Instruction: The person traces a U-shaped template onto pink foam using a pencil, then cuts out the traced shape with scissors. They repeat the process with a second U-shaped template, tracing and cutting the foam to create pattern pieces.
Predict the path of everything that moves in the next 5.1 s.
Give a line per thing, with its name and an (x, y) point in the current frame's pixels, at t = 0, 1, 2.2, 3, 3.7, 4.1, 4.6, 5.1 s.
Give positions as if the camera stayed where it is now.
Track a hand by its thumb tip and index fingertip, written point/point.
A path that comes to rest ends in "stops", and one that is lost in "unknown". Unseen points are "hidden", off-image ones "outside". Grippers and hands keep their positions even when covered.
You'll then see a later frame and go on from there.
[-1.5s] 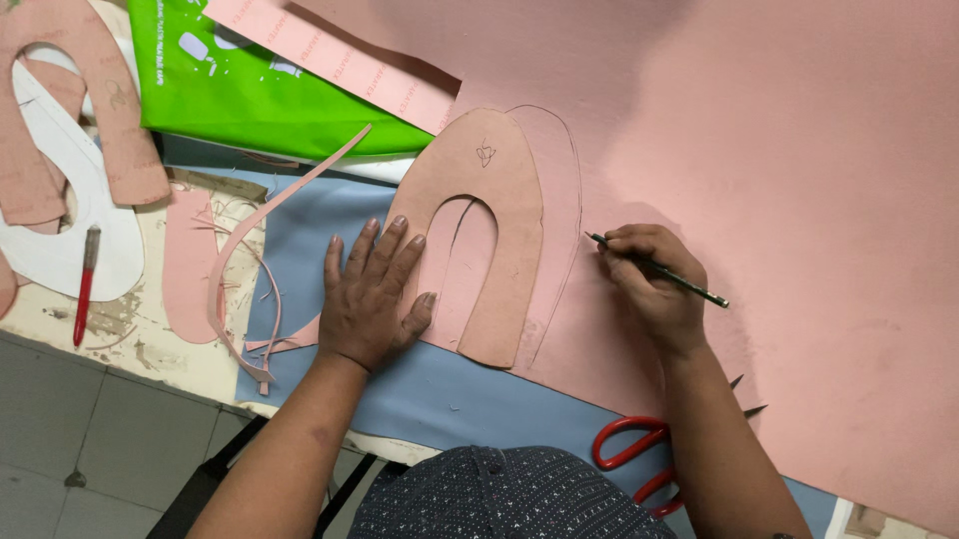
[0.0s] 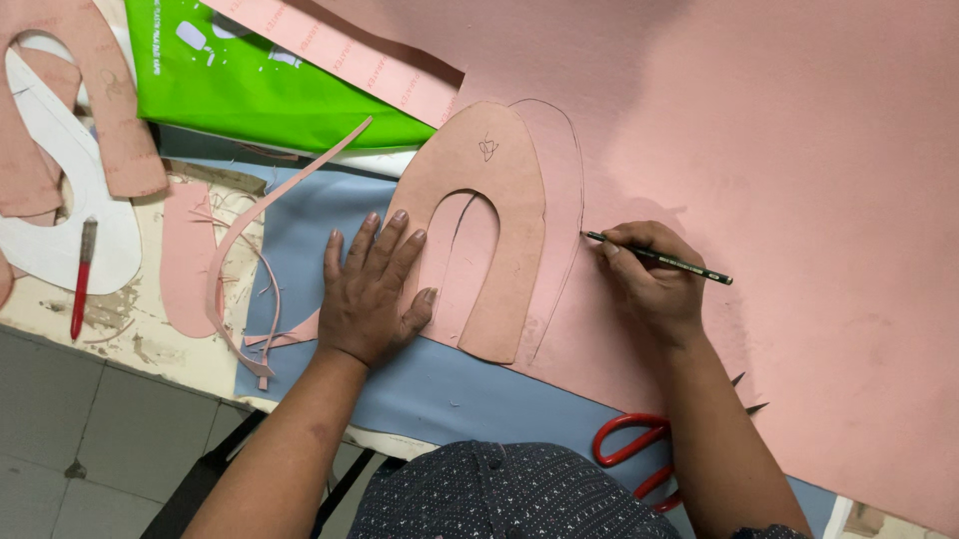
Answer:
dark green pencil: (658, 258) (655, 262) (647, 285) (648, 285) (658, 302) (641, 300) stops
right hand: (611, 248)/(609, 241) (610, 258)/(608, 253) (603, 273)/(600, 262) (603, 276)/(598, 268) (609, 289)/(606, 280) (599, 287)/(596, 276) (598, 295)/(591, 286) (597, 301)/(592, 293)

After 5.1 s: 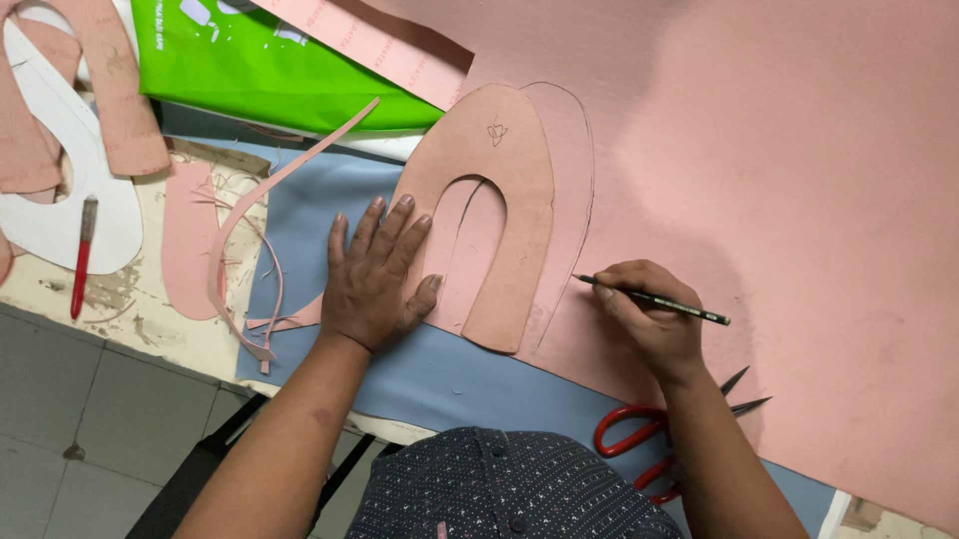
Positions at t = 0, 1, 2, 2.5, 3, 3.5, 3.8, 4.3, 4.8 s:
dark green pencil: (650, 298) (641, 308) (637, 313) (646, 327) (630, 329) (627, 331) (624, 334) (653, 325) (630, 374)
pink U-shaped template with a scribbled mark: (487, 166) (486, 165) (486, 166) (485, 166) (485, 166) (484, 166) (485, 166) (484, 160) (453, 146)
left hand: (436, 279)/(423, 219) (436, 279)/(423, 219) (435, 280)/(422, 221) (434, 278)/(422, 219) (435, 279)/(424, 220) (435, 278)/(422, 219) (435, 279)/(422, 219) (434, 276)/(413, 210) (414, 254)/(382, 187)
right hand: (605, 292)/(600, 283) (601, 299)/(593, 290) (594, 308)/(589, 302) (602, 317)/(595, 304) (586, 322)/(581, 315) (583, 329)/(579, 321) (581, 333)/(576, 325) (618, 318)/(598, 322) (604, 388)/(588, 368)

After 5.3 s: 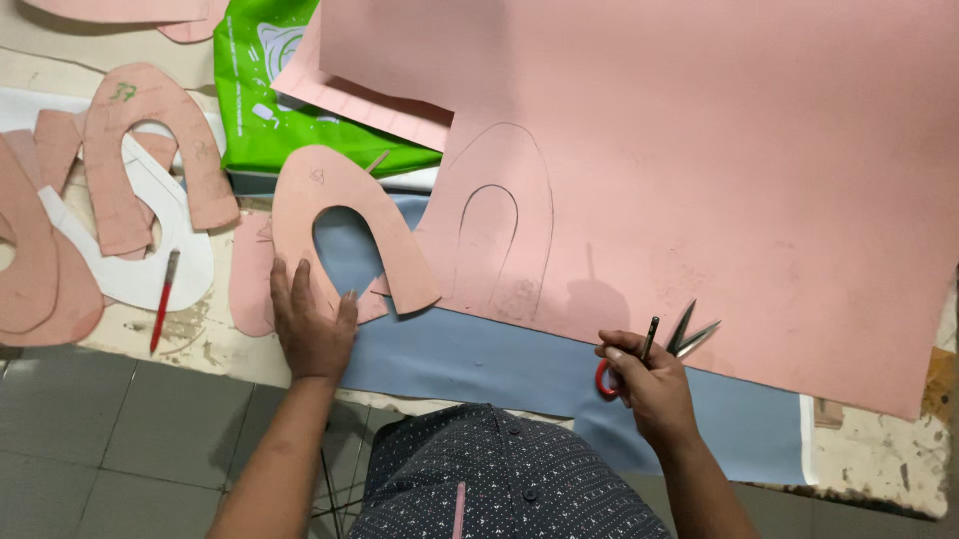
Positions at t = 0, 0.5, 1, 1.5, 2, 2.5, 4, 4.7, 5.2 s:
dark green pencil: (646, 347) (580, 350) (561, 250) (546, 186) (542, 185) (531, 187) (518, 193) (510, 196) (509, 201)
left hand: (353, 292)/(303, 253) (343, 321)/(366, 302) (350, 392)/(404, 345) (429, 308)/(434, 260) stops
right hand: (615, 351)/(604, 338) (584, 318)/(547, 335) (544, 237)/(533, 225) (528, 173)/(525, 161) (525, 172)/(524, 161) (514, 175)/(512, 161) (498, 181)/(495, 171) (488, 187)/(486, 174) (484, 192)/(483, 181)

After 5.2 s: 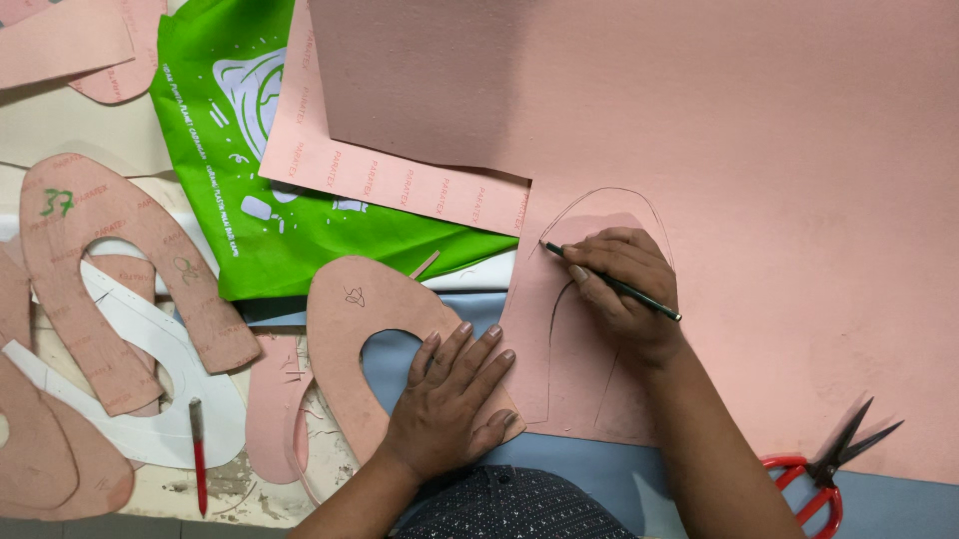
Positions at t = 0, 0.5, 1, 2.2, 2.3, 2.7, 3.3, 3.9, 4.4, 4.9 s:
dark green pencil: (610, 280) (608, 283) (607, 286) (647, 260) (646, 259) (637, 259) (618, 271) (607, 284) (615, 283) (607, 287)
right hand: (571, 265)/(568, 249) (568, 272)/(565, 256) (566, 275)/(563, 257) (620, 239)/(617, 221) (620, 238)/(617, 219) (611, 238)/(607, 222) (583, 254)/(582, 238) (569, 272)/(566, 257) (582, 268)/(580, 248) (575, 274)/(571, 256)

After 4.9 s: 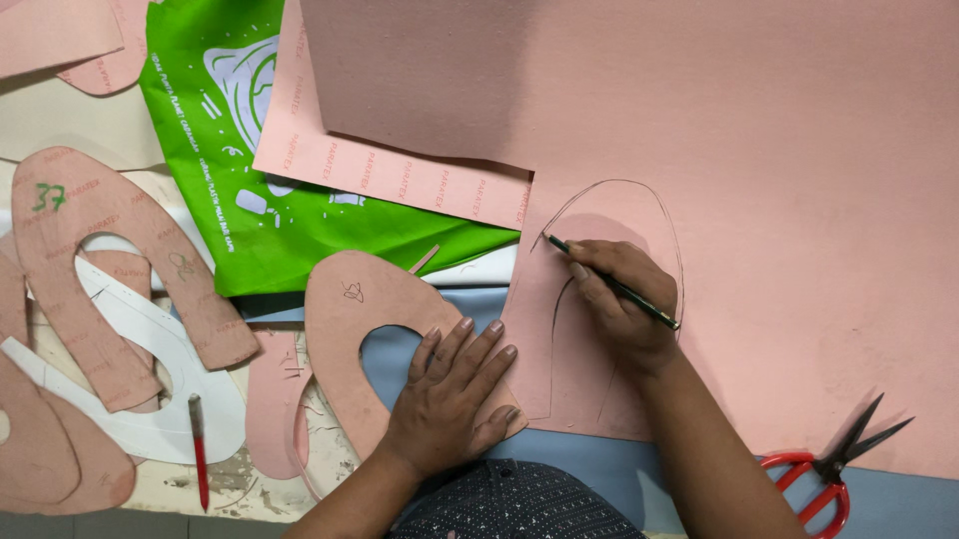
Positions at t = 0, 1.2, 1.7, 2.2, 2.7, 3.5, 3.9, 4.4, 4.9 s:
dark green pencil: (611, 281) (601, 293) (600, 298) (600, 297) (712, 282) (706, 412) (708, 412) (686, 433) (693, 435)
right hand: (579, 267)/(574, 249) (564, 282)/(560, 266) (560, 288)/(557, 272) (559, 288)/(555, 272) (703, 268)/(675, 297) (720, 383)/(665, 376) (717, 379)/(661, 375) (677, 404)/(643, 427) (690, 410)/(651, 427)

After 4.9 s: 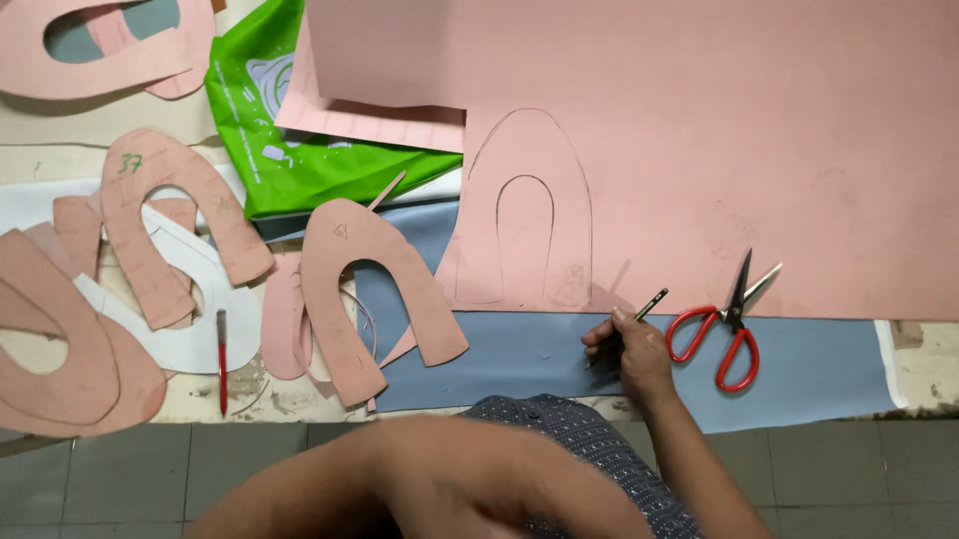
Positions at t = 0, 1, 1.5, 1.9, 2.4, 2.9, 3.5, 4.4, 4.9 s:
dark green pencil: (628, 326) (534, 361) (536, 348) (495, 320) (578, 211) (602, 173) (593, 160) (586, 154) (585, 158)
pink U-shaped template with a scribbled mark: (357, 253) (357, 253) (357, 253) (328, 285) (331, 289) (311, 292) stops
left hand: outside (458, 265)/(446, 252) (444, 264)/(447, 243) (414, 287)/(410, 269) (441, 302)/(439, 292) (431, 331)/(425, 314) (454, 315)/(454, 317) stops
right hand: (621, 304)/(596, 330) (537, 376)/(544, 355) (539, 359)/(543, 351) (503, 333)/(504, 330) (569, 202)/(547, 210) (575, 156)/(575, 150) (563, 146)/(561, 138) (556, 138)/(553, 129) (556, 140)/(552, 135)

